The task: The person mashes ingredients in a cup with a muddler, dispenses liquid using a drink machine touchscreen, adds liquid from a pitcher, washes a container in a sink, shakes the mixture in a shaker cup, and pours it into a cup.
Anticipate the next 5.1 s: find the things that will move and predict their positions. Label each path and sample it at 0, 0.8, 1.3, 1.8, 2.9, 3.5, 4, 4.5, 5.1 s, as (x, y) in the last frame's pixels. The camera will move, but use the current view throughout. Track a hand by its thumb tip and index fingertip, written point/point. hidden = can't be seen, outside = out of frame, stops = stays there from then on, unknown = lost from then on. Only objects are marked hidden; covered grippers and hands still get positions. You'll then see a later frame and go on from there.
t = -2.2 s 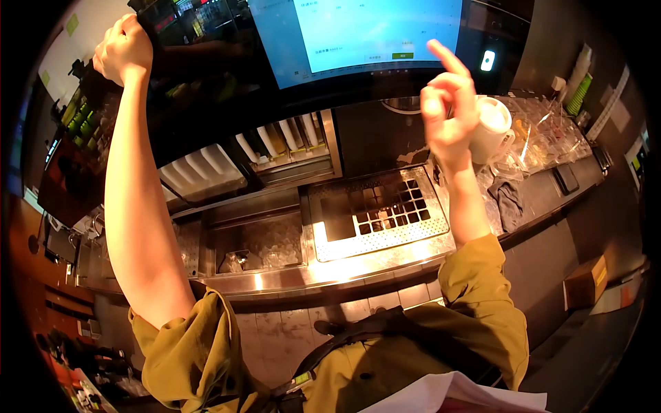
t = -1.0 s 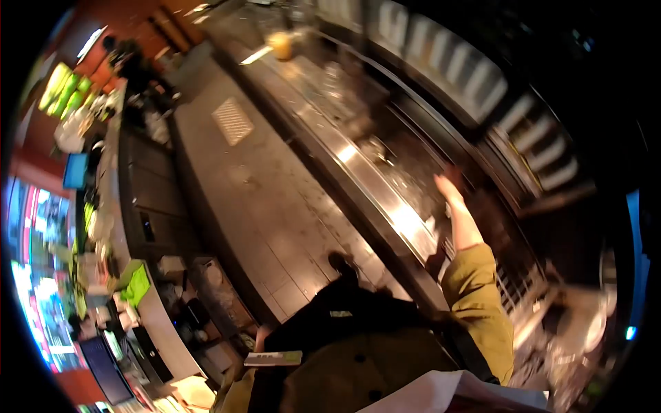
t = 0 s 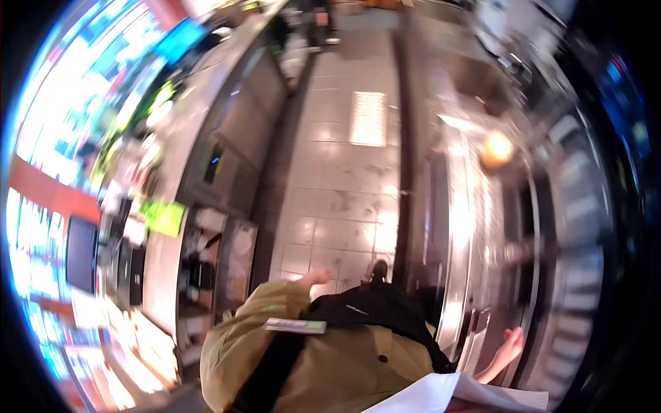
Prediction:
left hand: (333, 281)/(332, 276) (298, 170)/(302, 183) (296, 108)/(292, 117) (307, 45)/(304, 52) (232, 22)/(229, 24) (182, 41)/(176, 38) (184, 44)/(177, 38) (186, 42)/(179, 37) (172, 44)/(166, 41)
right hand: (519, 329)/(514, 327) (296, 80)/(299, 82) (357, 62)/(365, 63) (318, 15)/(318, 17) (294, 5)/(294, 8) (270, 21)/(271, 21) (270, 24)/(271, 25) (275, 26)/(276, 26) (279, 25)/(280, 25)

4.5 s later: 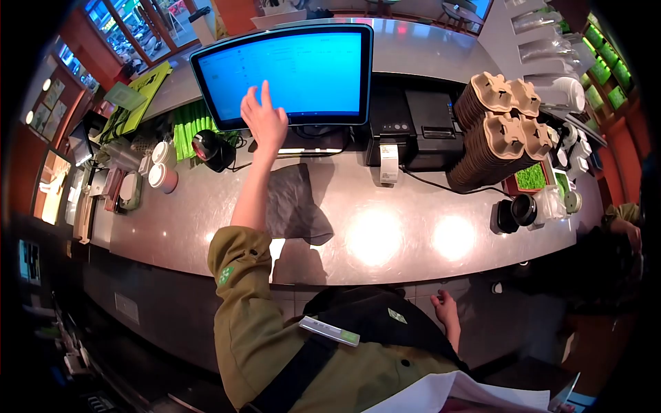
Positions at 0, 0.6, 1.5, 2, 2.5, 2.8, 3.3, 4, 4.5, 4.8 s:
pink patterned paper cup: hidden hidden hidden hidden hidden hidden hidden (572, 393) outside outside
pink dome lid with straw: hidden hidden hidden hidden hidden hidden hidden (577, 391) (557, 397) outside
left hand: (275, 107)/(266, 80) (248, 76)/(237, 55) (478, 349)/(490, 346) (510, 385)/(511, 381) (567, 392)/(568, 392) (573, 405)/(573, 404) unknown
right hand: (432, 297)/(440, 291) (434, 306)/(441, 302) (455, 397)/(455, 396) (509, 411)/(509, 408) (543, 412)/(542, 411) (556, 409)/(555, 408) (563, 406)/(560, 406) (572, 399)/(570, 397) (552, 401)/(549, 403) outside

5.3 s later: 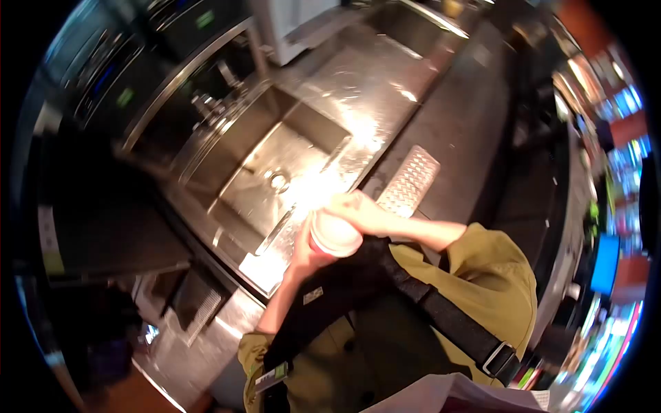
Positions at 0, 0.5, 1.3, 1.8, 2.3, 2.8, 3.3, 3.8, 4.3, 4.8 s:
pink patterned paper cup: (330, 237) (267, 203) (265, 170) (334, 95) (371, 48) (369, 54) stops
pink dome lid with straw: (337, 228) (296, 119) (362, 106) (410, 100) (400, 69) (415, 54) (415, 54) (415, 54) (415, 54) (436, 61)
clear domed shaker lid: hidden hidden hidden hidden hidden hidden outside (461, 3) outside outside
left hand: (337, 255)/(312, 205) (244, 177)/(270, 176) (233, 157)/(247, 156) (361, 93)/(320, 81) (391, 46)/(359, 36) (376, 45)/(371, 50) (432, 11)/(427, 5) (470, 6)/outside (449, 7)/(444, 6) (444, 42)/(449, 55)
right hand: (326, 210)/(315, 205) (291, 110)/(283, 110) (371, 88)/(354, 96) (414, 83)/(402, 92) (412, 59)/(401, 69) (438, 48)/(431, 56) (468, 19)/(468, 22) (458, 1)/outside outside outside

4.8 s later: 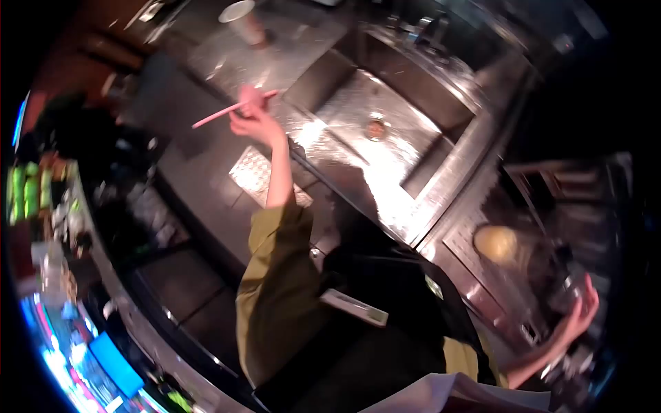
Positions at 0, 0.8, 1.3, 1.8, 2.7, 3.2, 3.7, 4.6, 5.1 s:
clear shaker cup: (503, 246) (515, 248) (508, 245) (458, 160) (377, 68) (349, 59) (355, 70) (385, 86) (389, 136)
clear domed shaker lid: (563, 294) (548, 270) (548, 266) (499, 321) (331, 121) (327, 88) (380, 88) (428, 78) (419, 96)
small clear shaker cap: (578, 293) (559, 273) (562, 272) (529, 377) (225, 151) (298, 97) (393, 77) (452, 71) (472, 70)
left hand: (265, 99)/(239, 106) (528, 285)/(549, 241) (520, 252)/(523, 224) (493, 167)/(497, 165) (314, 28)/(362, 42) (299, 35)/(324, 30) (333, 33)/(360, 46) (380, 98)/(366, 67) (381, 142)/(400, 69)
right hand: (577, 294)/(588, 283) (552, 264)/(564, 257) (563, 263)/(561, 244) (441, 326)/(488, 300) (289, 213)/(321, 150) (307, 166)/(354, 96) (361, 131)/(381, 87) (444, 74)/(438, 64) (458, 94)/(481, 71)

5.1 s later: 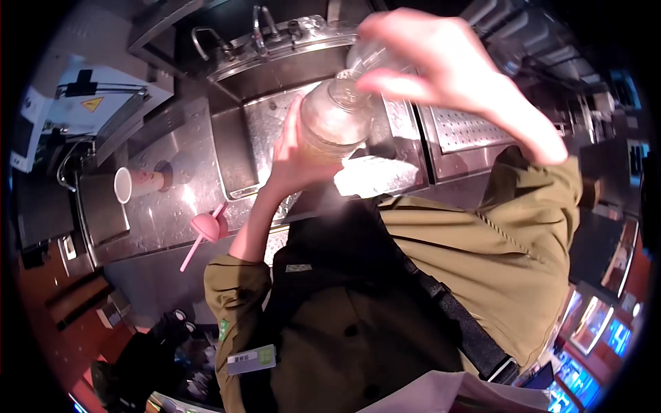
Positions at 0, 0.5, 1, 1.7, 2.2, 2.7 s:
clear shaker cup: (328, 134) (272, 160) (114, 244) (104, 233) stops
clear domed shaker lid: (339, 108) (278, 100) (88, 195) (116, 169) stops
small clear shaker cap: (372, 60) (396, 146) hidden hidden hidden hidden
left hand: (340, 157)/(290, 93) (288, 181)/(226, 113) (123, 233)/(81, 214) (118, 231)/(91, 204) (116, 228)/(91, 199) (115, 227)/(92, 197)
right hand: (370, 82)/(365, 39) (385, 159)/(400, 132) (75, 183)/(78, 172) (105, 153)/(114, 153) stops

